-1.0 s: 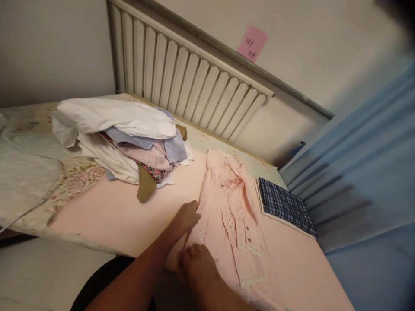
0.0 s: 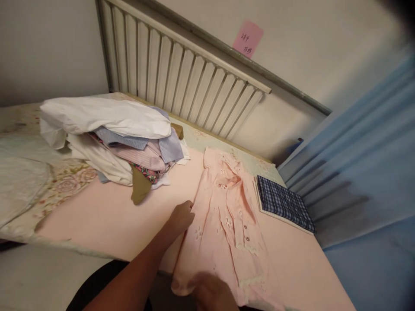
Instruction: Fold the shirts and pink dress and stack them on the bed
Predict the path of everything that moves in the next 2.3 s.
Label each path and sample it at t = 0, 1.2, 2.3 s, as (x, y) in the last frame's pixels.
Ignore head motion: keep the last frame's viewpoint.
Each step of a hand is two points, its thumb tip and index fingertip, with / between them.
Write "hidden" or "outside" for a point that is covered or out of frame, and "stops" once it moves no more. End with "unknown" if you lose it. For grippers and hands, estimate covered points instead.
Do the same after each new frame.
pink dress: (225, 221) (236, 226) (236, 221)
left hand: (190, 214)/(194, 210) (184, 280)/(181, 279) (178, 257)/(177, 243)

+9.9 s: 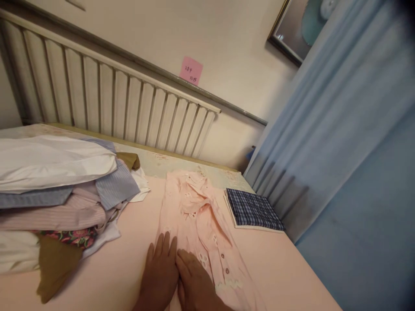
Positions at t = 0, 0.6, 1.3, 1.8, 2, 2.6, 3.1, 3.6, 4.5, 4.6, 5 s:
right hand: (184, 281)/(178, 255) (184, 280)/(177, 257) (185, 279)/(177, 258) (185, 279)/(177, 258) (184, 279)/(177, 258) (184, 279)/(177, 258) (188, 277)/(180, 259) (232, 248)/(232, 252) (248, 170)/(247, 171) (248, 169)/(247, 170) (241, 174)/(241, 177)

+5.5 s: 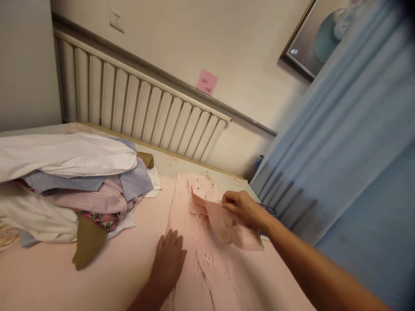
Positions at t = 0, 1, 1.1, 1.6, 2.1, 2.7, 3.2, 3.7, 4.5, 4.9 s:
pink dress: (206, 235) (200, 242) stops
left hand: (181, 248)/(183, 237) (176, 247)/(180, 236) (174, 243)/(177, 231) (185, 254)/(189, 243) (191, 255)/(195, 242) (189, 260)/(194, 248) stops
right hand: (225, 206)/(226, 209) (210, 259)/(203, 250) (208, 263)/(202, 248) (203, 270)/(197, 252) stops

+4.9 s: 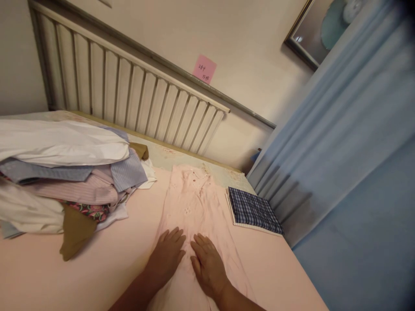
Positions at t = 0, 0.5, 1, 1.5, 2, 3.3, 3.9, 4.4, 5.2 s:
left hand: (181, 249)/(187, 238) (181, 249)/(186, 238) (181, 249)/(186, 238) (181, 248)/(187, 238) (182, 248)/(187, 238) (176, 280)/(178, 257) stops
right hand: (197, 257)/(191, 243) (197, 257)/(191, 243) (197, 257)/(191, 243) (197, 257)/(191, 242) (197, 257)/(191, 243) (226, 288)/(219, 269) (231, 290)/(224, 272) (229, 300)/(224, 307) outside

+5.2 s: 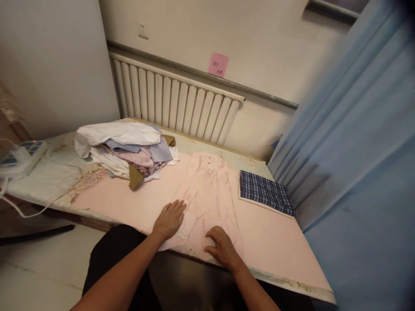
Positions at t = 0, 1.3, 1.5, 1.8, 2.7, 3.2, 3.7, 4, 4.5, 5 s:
right hand: (207, 245)/(207, 239) (215, 239)/(211, 239) (215, 243)/(211, 241) (214, 244)/(212, 241) (215, 243)/(210, 242) (214, 241)/(209, 242) (213, 239)/(210, 240) (215, 238)/(211, 238) stops

